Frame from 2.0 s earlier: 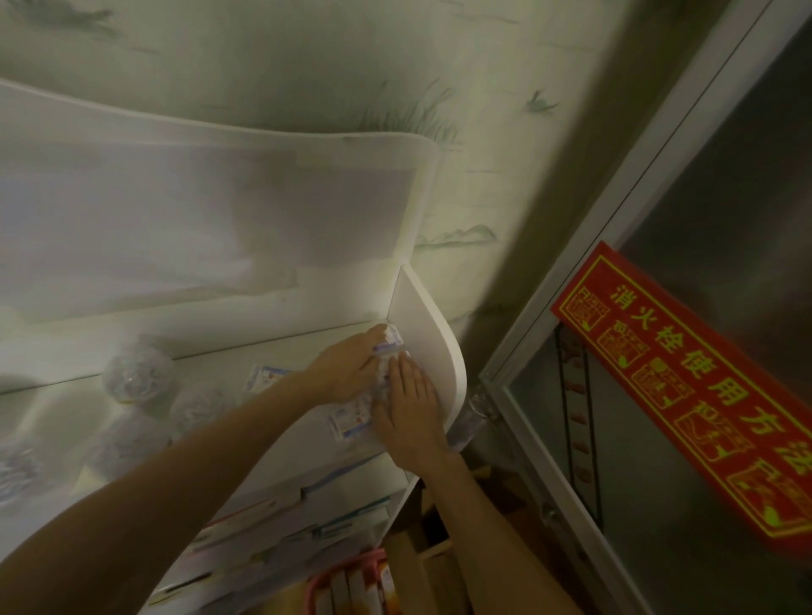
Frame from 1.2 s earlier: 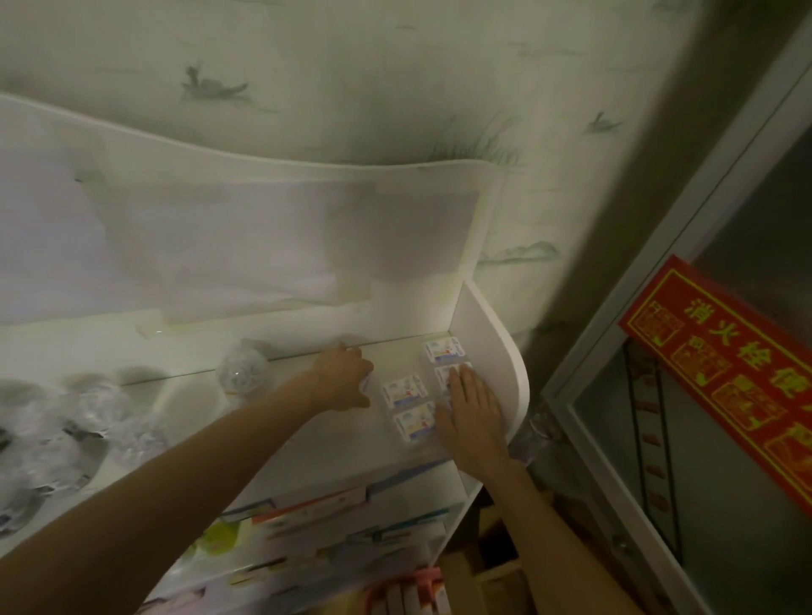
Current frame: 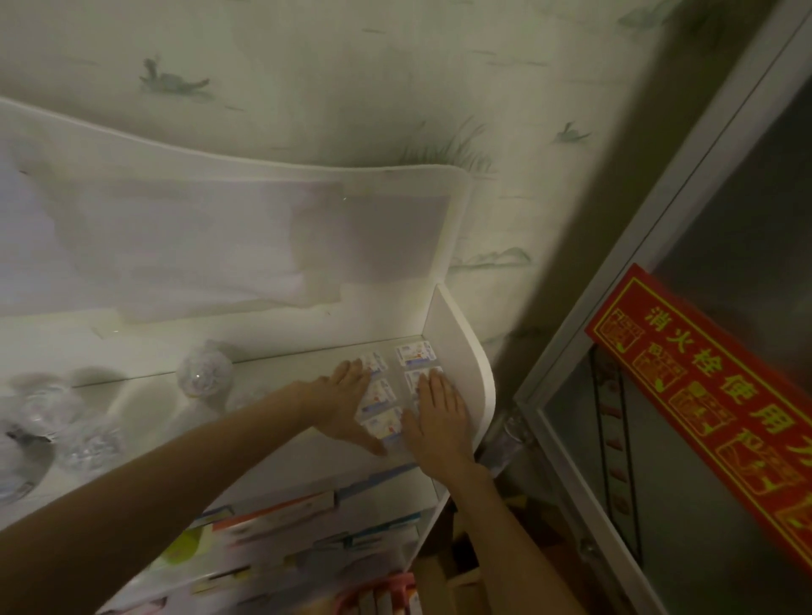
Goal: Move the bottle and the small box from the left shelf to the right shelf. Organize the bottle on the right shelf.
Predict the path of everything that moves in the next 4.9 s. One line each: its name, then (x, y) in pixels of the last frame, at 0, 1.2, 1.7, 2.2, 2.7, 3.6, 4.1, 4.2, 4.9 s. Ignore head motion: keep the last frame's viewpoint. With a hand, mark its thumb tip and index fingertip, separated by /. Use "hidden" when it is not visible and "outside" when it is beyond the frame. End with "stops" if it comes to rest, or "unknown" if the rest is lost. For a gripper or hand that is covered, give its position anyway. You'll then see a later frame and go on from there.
clear round plastic bottle: (204, 373) (204, 373) (204, 373) (204, 373) (204, 373) (204, 373) (204, 373) (204, 373) (222, 381)
clear round plastic bottle: (190, 424) (190, 424) (190, 424) (190, 424) (193, 428) (197, 434) (191, 434) (186, 444) (190, 451)
clear round plastic bottle: (249, 397) (249, 397) (249, 397) (249, 397) (253, 405) (259, 419) (251, 424) (260, 437) (271, 442)
left hand: (386, 448)/(368, 363) (404, 436)/(376, 362) (403, 440)/(384, 367) (406, 448)/(386, 373) (359, 368)/(349, 319) (205, 450)/(207, 394) (189, 454)/(204, 409) (199, 449)/(203, 419) (234, 380)/(222, 348)
right hand: (406, 408)/(426, 376) (407, 392)/(415, 358) (406, 393)/(413, 359) (408, 407)/(417, 367) (394, 376)/(392, 353) (272, 419)/(266, 382) (259, 423)/(272, 369) (267, 441)/(269, 386) (267, 448)/(289, 393)

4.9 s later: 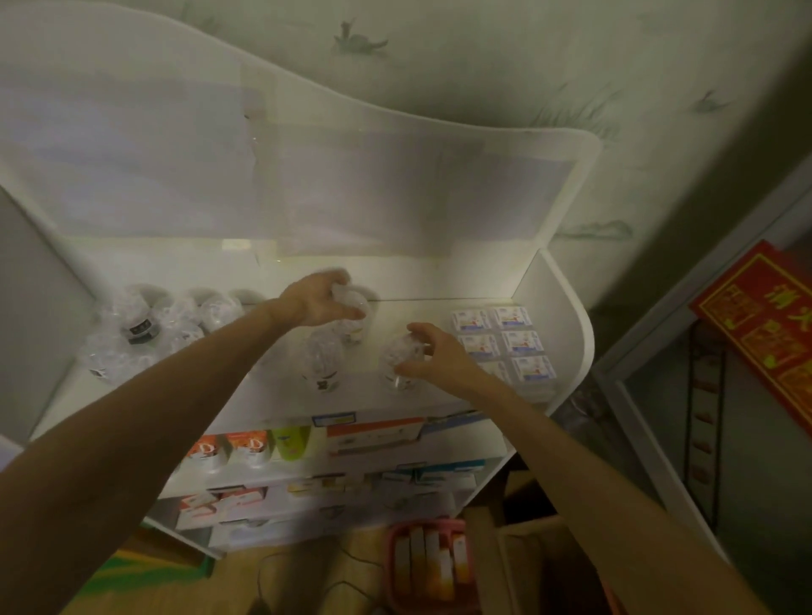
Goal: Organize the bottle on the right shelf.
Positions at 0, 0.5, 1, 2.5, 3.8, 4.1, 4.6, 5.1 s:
clear round plastic bottle: (351, 312) (379, 341) (393, 348) hidden (385, 336) stops
clear round plastic bottle: (325, 360) (325, 360) (325, 360) (344, 375) (348, 374) stops
clear round plastic bottle: (403, 361) (405, 369) (404, 378) hidden (395, 372) stops
clear round plastic bottle: (260, 347) (260, 347) (260, 347) (316, 342) (346, 332) stops
left hand: (364, 311)/(350, 285) (401, 319)/(371, 310) (411, 324)/(380, 314) (345, 313)/(300, 338) (351, 314)/(325, 316) (352, 321)/(334, 330) (322, 305)/(305, 305) (178, 278)/(177, 271)
right hand: (393, 369)/(406, 329) (400, 376)/(422, 326) (395, 384)/(422, 331) (336, 384)/(335, 318) (408, 322)/(416, 320) (406, 333)/(419, 327) (397, 321)/(419, 299) (201, 345)/(212, 305)

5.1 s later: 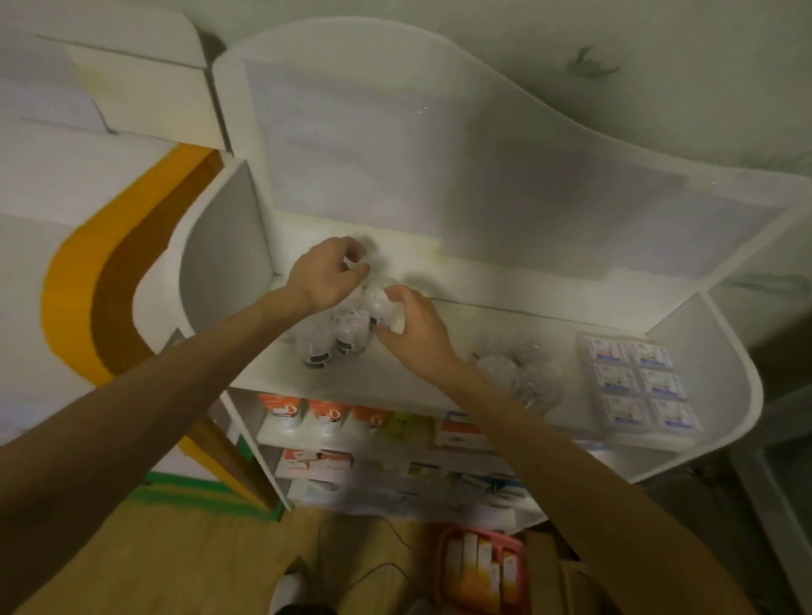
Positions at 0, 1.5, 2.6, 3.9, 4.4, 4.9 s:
clear bottle with black label: hidden (276, 322) (272, 341) (243, 347) stops
clear bottle with black label: (315, 342) (314, 351) (318, 350) (283, 352) stops
clear bottle with black label: (351, 330) hidden (349, 361) (325, 354) stops
clear bottle with black label: (382, 304) (357, 300) (357, 300) (357, 300) (361, 307) (369, 313)
left hand: (368, 263)/(362, 255) (281, 319)/(288, 300) (271, 343)/(286, 306) (253, 356)/(292, 317) (294, 309)/(309, 276) (295, 292)/(305, 263)
right hand: (377, 325)/(388, 292) (286, 361)/(317, 310) (299, 356)/(327, 316) (308, 370)/(325, 322) (354, 303)/(360, 274) (340, 300)/(348, 268)

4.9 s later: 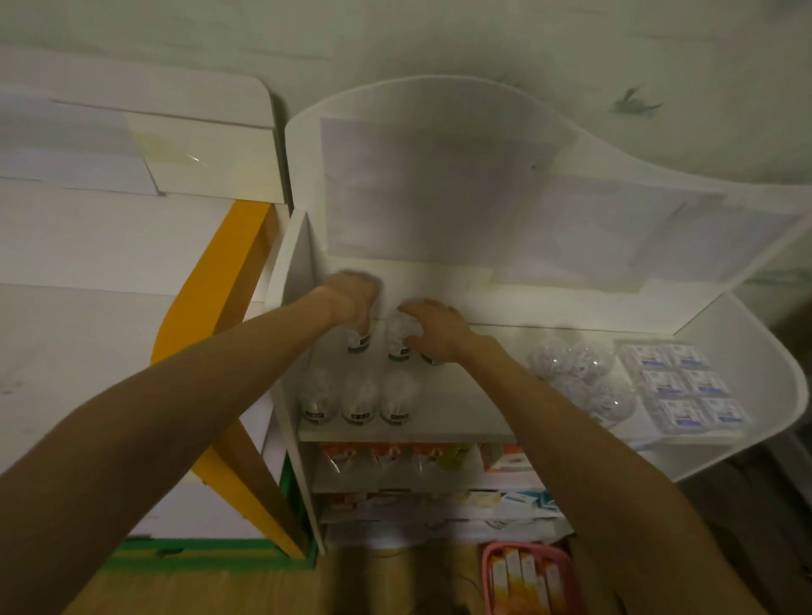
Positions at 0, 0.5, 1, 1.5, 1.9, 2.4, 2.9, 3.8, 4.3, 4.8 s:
clear bottle with black label: (359, 330) (338, 348) (325, 363) (322, 355) (322, 355) (322, 355) (322, 355) hidden hidden hidden
clear bottle with black label: (400, 336) (375, 347) (361, 361) (359, 362) (359, 362) (359, 362) (359, 362) hidden hidden hidden
clear bottle with black label: (433, 349) (433, 347) (433, 345) (433, 343) (419, 348) (393, 354) (395, 355) hidden hidden hidden
left hand: (362, 337)/(363, 306) (346, 333)/(351, 318) (316, 346)/(331, 338) (370, 331)/(376, 311) (372, 354)/(374, 330) (368, 353)/(370, 330) (374, 356)/(370, 330) (374, 364)/(361, 327) stops
right hand: (405, 339)/(403, 305) (377, 333)/(382, 315) (363, 337)/(377, 341) (433, 312)/(445, 298) (425, 334)/(428, 323) (404, 340)/(407, 327) (408, 337)/(403, 331) (391, 360)/(394, 334) (390, 359)/(391, 338) (390, 363)/(391, 340)

